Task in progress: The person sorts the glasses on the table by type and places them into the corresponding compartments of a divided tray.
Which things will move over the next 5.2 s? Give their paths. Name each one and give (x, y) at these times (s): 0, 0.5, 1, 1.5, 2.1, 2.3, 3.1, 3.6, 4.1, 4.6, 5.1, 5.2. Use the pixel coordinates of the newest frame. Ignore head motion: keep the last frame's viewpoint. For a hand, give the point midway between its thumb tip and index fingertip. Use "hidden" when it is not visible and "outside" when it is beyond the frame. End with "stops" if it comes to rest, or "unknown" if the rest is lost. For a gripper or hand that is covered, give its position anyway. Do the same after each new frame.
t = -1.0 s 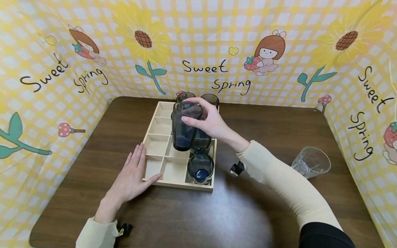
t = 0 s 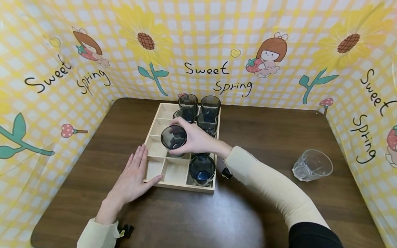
right hand: (163, 139) (164, 145) (166, 141) (165, 139) (164, 141) (164, 138) (234, 135) (289, 139) (304, 145) (306, 154) (308, 157) (306, 159)

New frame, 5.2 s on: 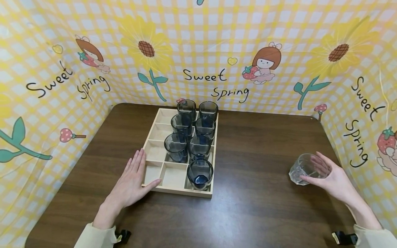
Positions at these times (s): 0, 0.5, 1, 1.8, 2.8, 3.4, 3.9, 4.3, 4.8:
clear faceted glass tumbler: (308, 169) (300, 168) (268, 147) (206, 103) (167, 103) (163, 110) (163, 109) (164, 111) (164, 112)
right hand: (302, 163) (292, 160) (260, 139) (198, 88) (160, 92) (155, 102) (155, 107) (158, 110) (158, 109)

